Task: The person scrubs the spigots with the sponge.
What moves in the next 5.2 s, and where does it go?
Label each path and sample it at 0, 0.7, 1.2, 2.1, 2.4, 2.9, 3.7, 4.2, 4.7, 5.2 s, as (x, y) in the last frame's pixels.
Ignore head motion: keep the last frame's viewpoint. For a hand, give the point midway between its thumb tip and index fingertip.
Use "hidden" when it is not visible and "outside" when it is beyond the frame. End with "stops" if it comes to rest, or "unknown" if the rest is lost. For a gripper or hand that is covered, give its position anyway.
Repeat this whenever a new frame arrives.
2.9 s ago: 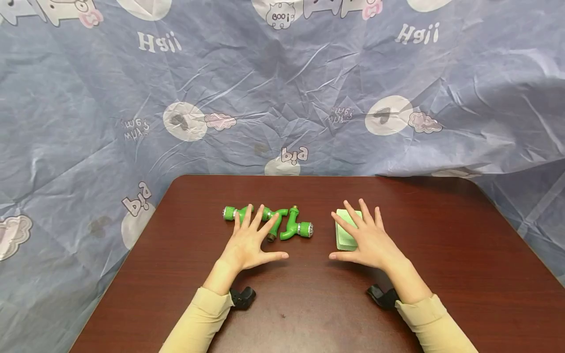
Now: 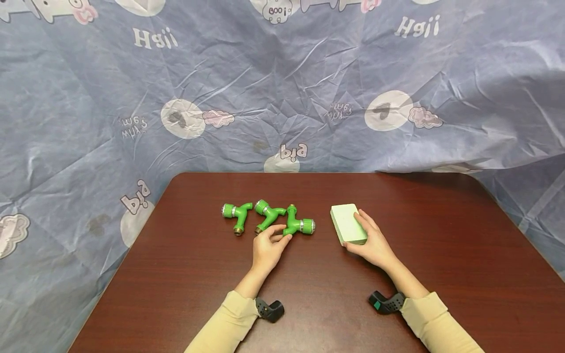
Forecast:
pale green sponge: (348, 224) (348, 220) (344, 212) (323, 214) (318, 216) (318, 216) (315, 220) (323, 217) (321, 219) (343, 205)
right hand: (356, 229) (354, 225) (353, 216) (336, 220) (332, 224) (331, 223) (328, 226) (337, 222) (334, 225) (355, 211)

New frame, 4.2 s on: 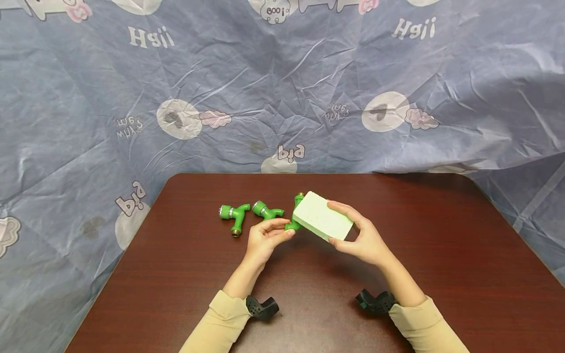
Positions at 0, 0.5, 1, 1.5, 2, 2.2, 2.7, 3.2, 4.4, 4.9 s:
pale green sponge: (322, 218) (320, 220) (342, 206) (336, 213) (333, 212) (333, 212) (330, 212) (329, 212) (340, 201) (325, 212)
right hand: (336, 223) (333, 225) (354, 211) (348, 216) (344, 216) (344, 216) (341, 216) (339, 216) (353, 205) (341, 216)

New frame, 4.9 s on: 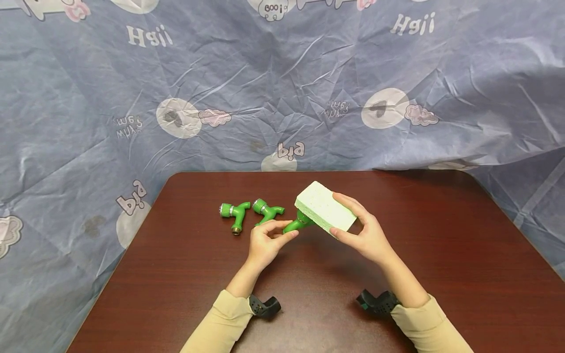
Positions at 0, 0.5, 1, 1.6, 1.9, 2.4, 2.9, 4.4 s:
green spigot: (299, 222) (299, 222) (302, 222) (294, 222) stops
pale green sponge: (325, 209) (325, 208) (330, 206) (325, 210) (322, 211) (313, 216) (320, 210) (323, 212)
left hand: (300, 228) (300, 228) (299, 227) (295, 221) (293, 220) (291, 219) stops
right hand: (340, 213) (341, 212) (344, 211) (340, 215) (333, 217) (324, 223) (332, 216) (335, 216)

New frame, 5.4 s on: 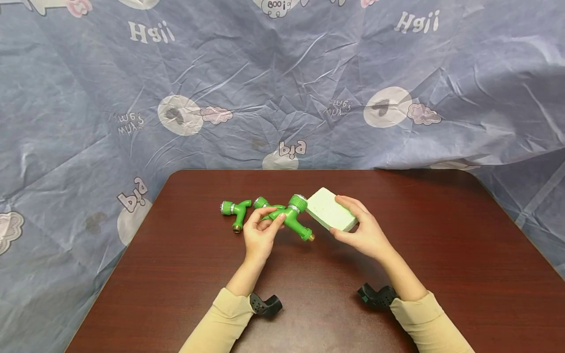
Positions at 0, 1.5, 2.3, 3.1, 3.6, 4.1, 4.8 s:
green spigot: (293, 216) (297, 215) (291, 218) (286, 208) stops
pale green sponge: (331, 211) (333, 209) (316, 215) (325, 211) (327, 208) (333, 206) (331, 212)
right hand: (340, 214) (342, 212) (330, 222) (338, 218) (340, 215) (344, 212) (340, 217)

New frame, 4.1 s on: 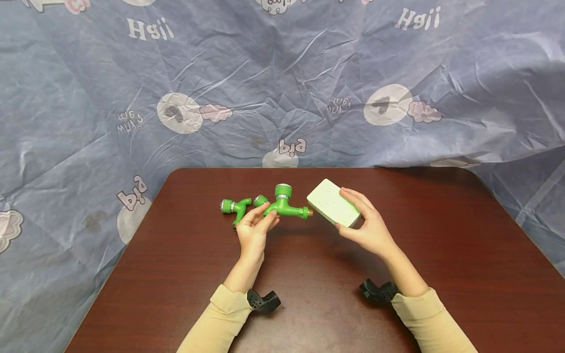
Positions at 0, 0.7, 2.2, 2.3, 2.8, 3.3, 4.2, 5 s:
green spigot: (283, 205) (282, 205) (292, 218) (292, 218) (304, 223) (300, 218) stops
left hand: (279, 208) (280, 211) (288, 209) (288, 209) (297, 221) (294, 220) (295, 220) (297, 224)

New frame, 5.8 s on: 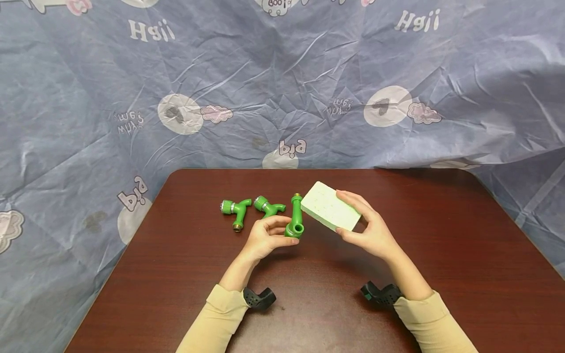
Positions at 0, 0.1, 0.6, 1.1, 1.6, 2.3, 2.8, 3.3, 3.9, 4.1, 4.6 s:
pale green sponge: (330, 208) (328, 210) (325, 213) (328, 207) (323, 217) (332, 208) (332, 205) (330, 208) (327, 210) (326, 211) (322, 213)
left hand: (301, 232) (302, 232) (305, 236) (303, 234) (302, 232) (297, 223) (296, 220) (295, 219) (293, 215) stops

